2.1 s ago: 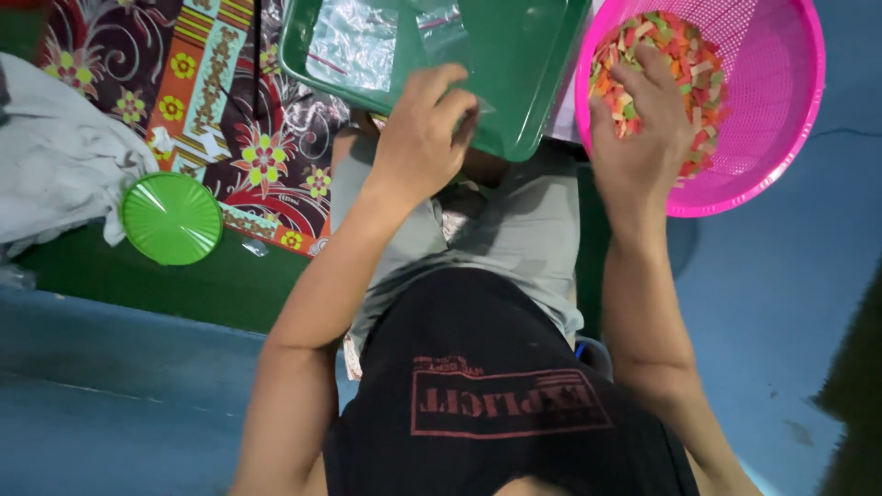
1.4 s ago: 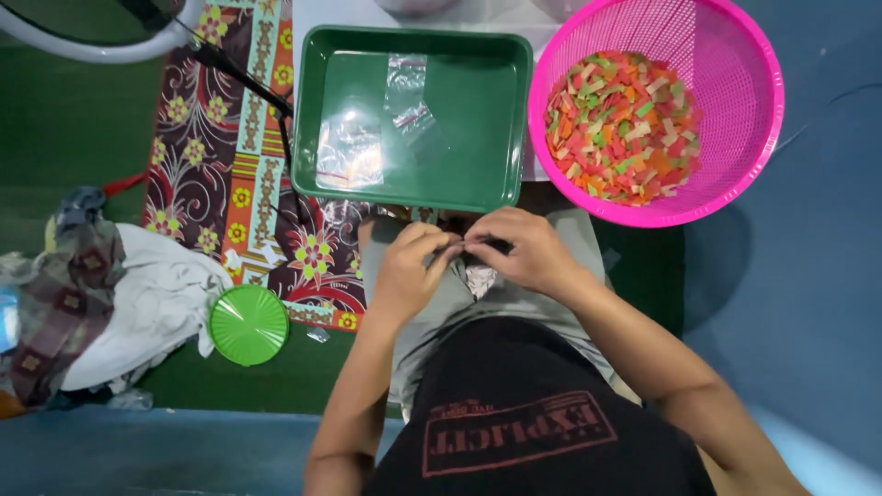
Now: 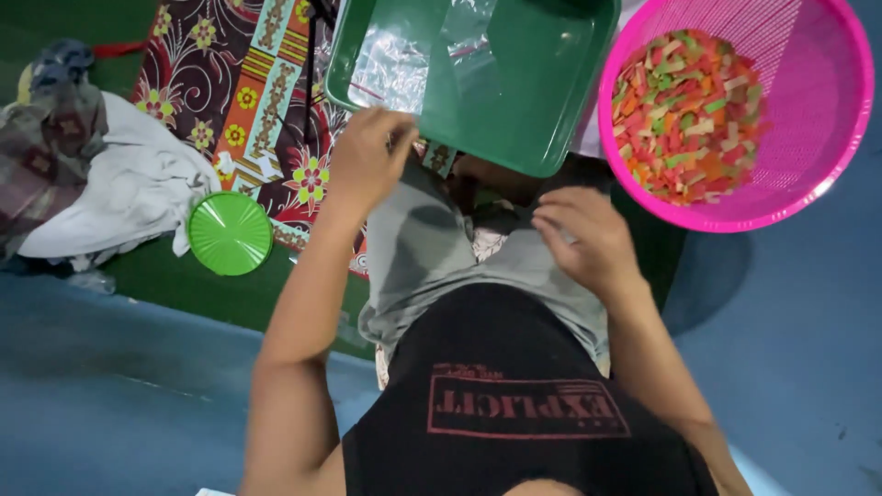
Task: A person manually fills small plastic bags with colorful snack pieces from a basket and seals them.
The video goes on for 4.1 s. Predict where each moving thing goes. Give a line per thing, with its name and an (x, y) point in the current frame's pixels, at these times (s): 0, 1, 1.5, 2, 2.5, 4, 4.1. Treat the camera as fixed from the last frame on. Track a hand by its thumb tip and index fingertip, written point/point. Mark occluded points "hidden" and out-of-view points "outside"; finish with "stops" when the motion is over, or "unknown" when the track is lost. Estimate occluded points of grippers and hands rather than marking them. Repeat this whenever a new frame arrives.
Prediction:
small clear zip bag: (474, 68) (512, 190) (510, 200) (489, 201) (498, 224) (484, 126) (491, 122)
left hand: (411, 136)/(411, 122) (505, 209)/(502, 186) (484, 212)/(486, 205) (490, 231)/(486, 225) (488, 238)/(490, 228) (477, 137)/(479, 129) (484, 133)/(485, 128)
right hand: (538, 224)/(540, 214) (517, 175)/(513, 175) (512, 203)/(527, 211) (496, 220)/(502, 213) (511, 226)/(516, 229) (646, 111)/(655, 96) (645, 109)/(653, 94)

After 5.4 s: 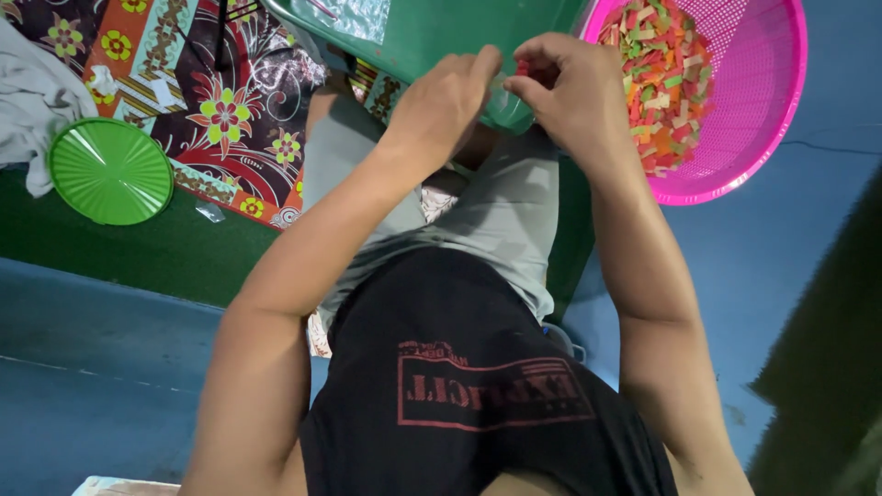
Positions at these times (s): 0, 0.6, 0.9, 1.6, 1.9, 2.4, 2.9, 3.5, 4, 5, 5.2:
small clear zip bag: (502, 96) (493, 95) (493, 101) (470, 155) (471, 163) (482, 166) (470, 168) hidden hidden hidden hidden
small clear zip bag: outside outside outside outside outside outside outside outside outside (507, 149) (508, 137)
left hand: (487, 92)/(486, 71) (478, 95)/(482, 71) (475, 102)/(476, 104) (469, 156)/(467, 149) (463, 154)/(469, 156) (466, 161)/(465, 167) (467, 167)/(469, 165) (454, 168)/(456, 148) (438, 126)/(433, 110) (481, 144)/(486, 142) (453, 147)/(459, 137)
right hand: (513, 81)/(519, 61) (519, 83)/(515, 59) (495, 119)/(508, 84) (477, 159)/(482, 154) (478, 162)/(483, 166) (481, 178)/(485, 158) (474, 170)/(474, 165) (876, 191)/(876, 172) (581, 131)/(597, 113) (501, 178)/(518, 125) (502, 162)/(499, 157)

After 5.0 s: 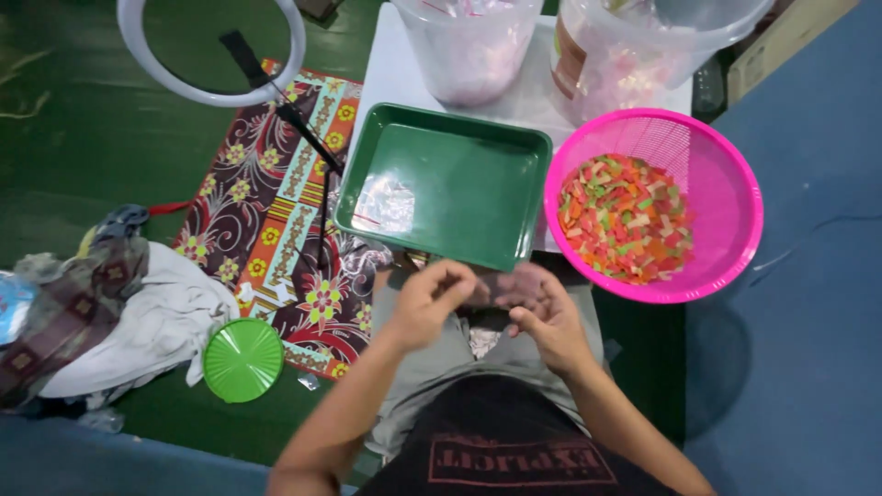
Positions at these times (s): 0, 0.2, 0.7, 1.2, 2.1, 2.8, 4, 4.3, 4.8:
small clear zip bag: (499, 288) (507, 278) (481, 324) (492, 296) (475, 301) (476, 298) (462, 287) (460, 262) (483, 238)
red snack piece: hidden hidden hidden hidden hidden hidden (605, 240) (615, 225) (532, 222)
left hand: (477, 287)/(483, 285) (457, 292)/(464, 284) (463, 315)/(480, 303) (486, 321)/(478, 315) (479, 316)/(486, 322) (474, 316)/(478, 314) (452, 297)/(459, 287) (447, 271)/(449, 262) (477, 242)/(475, 226)
right hand: (510, 310)/(520, 266) (512, 296)/(510, 293) (503, 319)/(502, 316) (481, 324)/(492, 307) (501, 312)/(492, 304) (498, 305)/(499, 299) (615, 243)/(612, 234) (621, 228)/(618, 217) (538, 228)/(537, 214)

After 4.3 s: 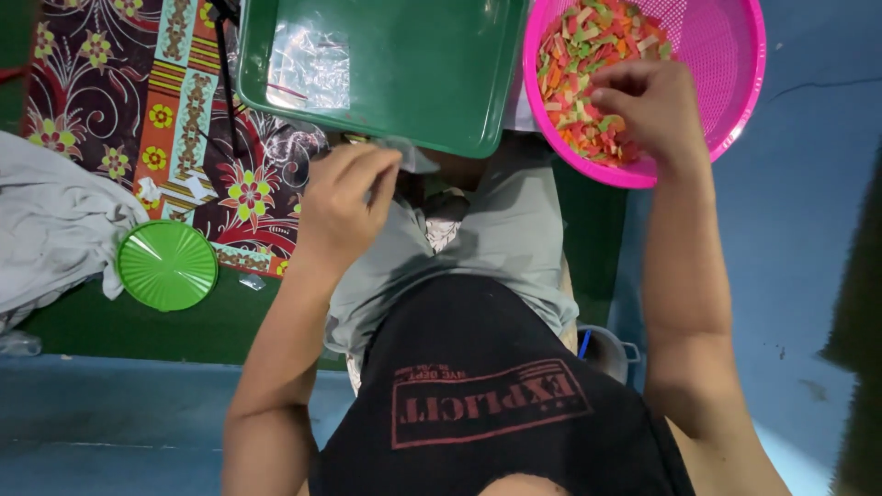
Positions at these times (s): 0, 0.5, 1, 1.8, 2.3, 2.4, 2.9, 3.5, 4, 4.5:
small clear zip bag: (408, 156) (435, 118) (440, 120) (444, 153) (449, 157) (446, 161) (449, 163) (448, 164) (485, 147) hidden
red snack piece: (590, 91) (495, 92) (455, 103) hidden hidden hidden hidden hidden hidden hidden
left hand: (392, 168)/(393, 156) (426, 125)/(421, 103) (430, 129)/(425, 110) (421, 158)/(435, 141) (440, 163)/(439, 154) (438, 162)/(439, 157) (441, 167)/(444, 161) (445, 170)/(446, 163) (455, 176)/(444, 144) (415, 181)/(413, 161)
right hand: (597, 94)/(594, 79) (502, 100)/(500, 80) (464, 115)/(454, 90) (456, 154)/(457, 146) (461, 160)/(462, 151) (460, 162)/(460, 158) (458, 163)/(460, 158) (458, 164)/(459, 161) (494, 128)/(493, 127) outside

